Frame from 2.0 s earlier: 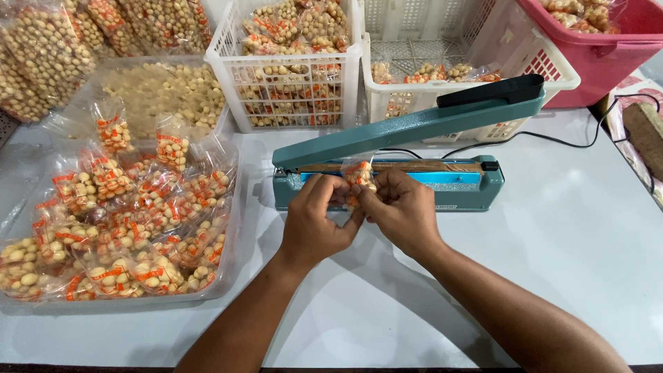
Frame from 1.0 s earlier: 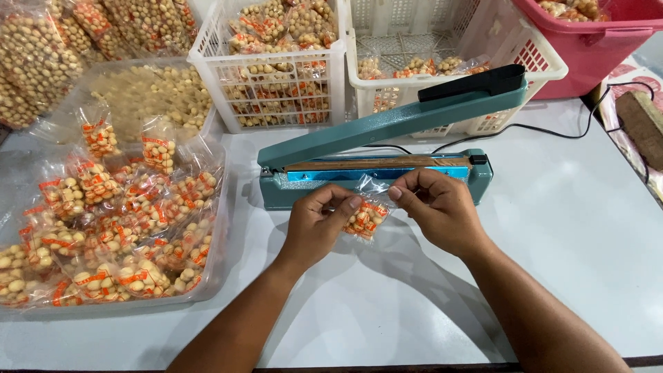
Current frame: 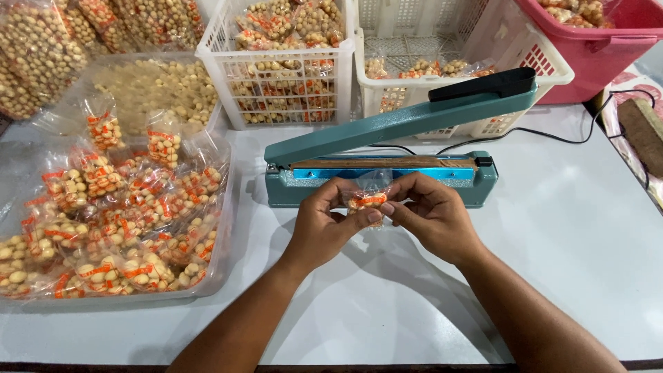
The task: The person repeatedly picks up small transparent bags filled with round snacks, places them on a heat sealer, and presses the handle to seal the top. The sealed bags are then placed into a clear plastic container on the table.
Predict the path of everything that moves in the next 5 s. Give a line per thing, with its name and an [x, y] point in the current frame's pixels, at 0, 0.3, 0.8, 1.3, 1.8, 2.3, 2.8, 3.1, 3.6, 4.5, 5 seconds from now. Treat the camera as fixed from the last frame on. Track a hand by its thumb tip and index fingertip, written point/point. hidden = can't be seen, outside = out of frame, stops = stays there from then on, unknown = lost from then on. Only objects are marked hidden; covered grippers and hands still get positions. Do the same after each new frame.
small clear bag of round snacks: [370, 200] [374, 199] [375, 194] [372, 194] [616, 50] hidden hidden hidden hidden hidden hidden
left hand: [377, 213]/[364, 196] [381, 220]/[370, 196] [381, 222]/[370, 191] [364, 200]/[360, 189] [371, 207]/[363, 189] [373, 214]/[365, 190] [351, 214]/[341, 193] [220, 216]/[242, 217] [91, 218]/[146, 219] [90, 214]/[102, 208] [79, 159]/[94, 155]
right hand: [386, 209]/[386, 197] [394, 202]/[395, 196] [383, 209]/[386, 195] [381, 218]/[385, 188] [624, 80]/[634, 88] [533, 58]/[541, 61] [427, 224]/[428, 231] [392, 273]/[395, 264] [393, 269]/[394, 261] stops

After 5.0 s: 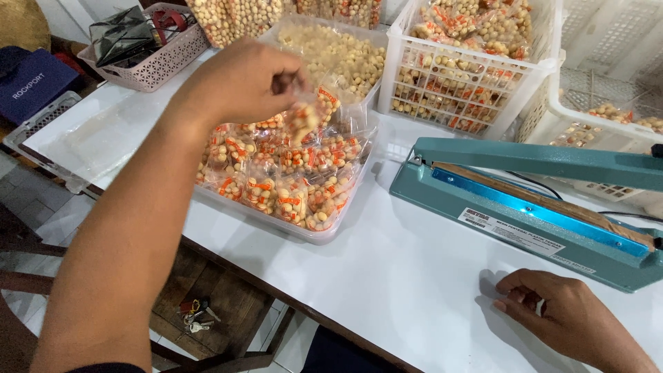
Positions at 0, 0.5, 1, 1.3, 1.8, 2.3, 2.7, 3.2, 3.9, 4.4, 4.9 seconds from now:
small clear bag of round snacks: [302, 117] [530, 226] [560, 246] [536, 250] [538, 246] [529, 253] [533, 250] [543, 241] [541, 242] [536, 247] [535, 252]
left hand: [296, 94]/[305, 95] [518, 210]/[534, 197] [558, 248]/[562, 215] [540, 232]/[544, 230] [542, 235]/[548, 235] [540, 237]/[544, 236] [540, 230]/[550, 228] [556, 260]/[553, 231] [530, 270]/[538, 229] [547, 270]/[536, 238] [537, 245]/[536, 236]
right hand: [499, 304]/[499, 296] [497, 287]/[525, 237] [524, 258]/[537, 249] [514, 269]/[520, 260] [526, 265]/[531, 248] [560, 253]/[562, 248] [561, 253]/[561, 246] [549, 262]/[558, 242] [535, 267]/[548, 244] [548, 269]/[563, 239] [560, 256]/[564, 253]

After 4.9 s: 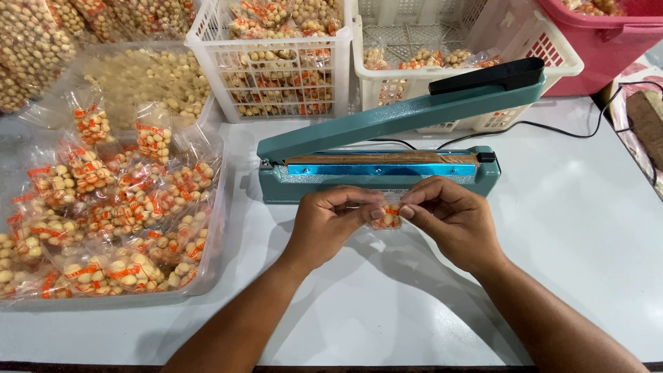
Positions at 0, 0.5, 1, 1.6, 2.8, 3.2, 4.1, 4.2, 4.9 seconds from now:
small clear bag of round snacks: [385, 214] [383, 211] [384, 211] [387, 205] [379, 209] [380, 211] [378, 213] [376, 215] [357, 190]
left hand: [381, 209]/[380, 200] [376, 198]/[377, 197] [377, 195]/[377, 197] [367, 191]/[371, 196] [363, 190]/[364, 195] [361, 192]/[360, 194] [370, 194]/[372, 197] [365, 188]/[369, 197] [360, 199]/[335, 179]
right hand: [405, 209]/[408, 204] [411, 198]/[407, 197] [400, 197]/[399, 202] [406, 192]/[400, 203] [406, 188]/[397, 203] [404, 193]/[399, 202] [395, 197]/[395, 201] [392, 191]/[390, 202] [368, 157]/[368, 178]

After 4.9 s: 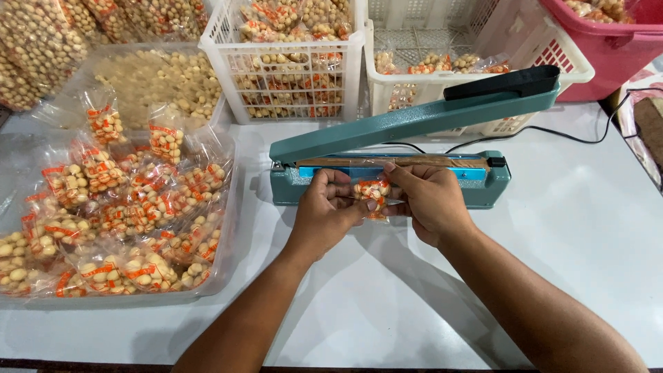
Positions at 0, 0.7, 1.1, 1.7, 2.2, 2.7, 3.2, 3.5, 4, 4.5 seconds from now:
teal heat sealer lever with black grip: [416, 120] [416, 120] [418, 122] [418, 135] [411, 149] [409, 152] stops
left hand: [373, 202]/[348, 181] [364, 182]/[336, 183] [363, 176]/[332, 185] [365, 174]/[335, 190] [366, 174]/[338, 187] [366, 174]/[336, 188] [394, 193]/[368, 147] [413, 218]/[376, 147] [407, 229]/[375, 149] [403, 226]/[375, 150]
right hand: [382, 160]/[382, 181] [456, 169]/[461, 156] [477, 121]/[514, 49] [455, 158]/[479, 102] [450, 176]/[475, 122] [444, 180]/[472, 129] [437, 180]/[474, 130] stops

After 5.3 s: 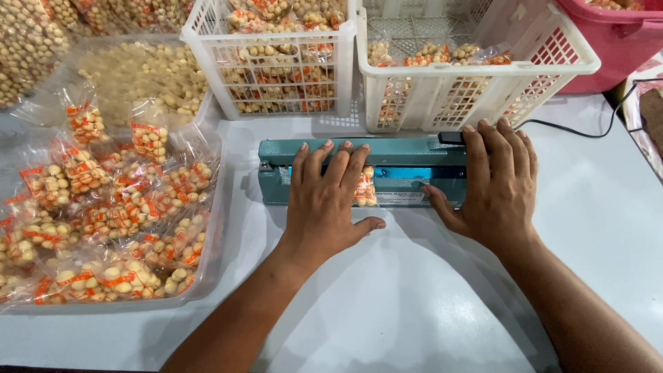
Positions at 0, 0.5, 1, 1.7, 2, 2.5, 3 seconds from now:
small clear bag of round snacks: [365, 186] [365, 186] [358, 185] [356, 185] [356, 184] [355, 182] [352, 179]
teal heat sealer lever with black grip: [399, 151] [398, 150] [399, 150] [405, 136] [407, 120] stops
left hand: [387, 225]/[364, 149] [390, 221]/[348, 172] [359, 190]/[354, 214] [357, 192]/[349, 211] [357, 193]/[348, 213] [357, 189]/[350, 205] [349, 184]/[350, 204]
right hand: [426, 183]/[467, 129] [427, 183]/[468, 129] [428, 180]/[470, 128] [432, 163]/[478, 104] [428, 131]/[476, 68] [371, 187]/[373, 211] [357, 168]/[355, 191]

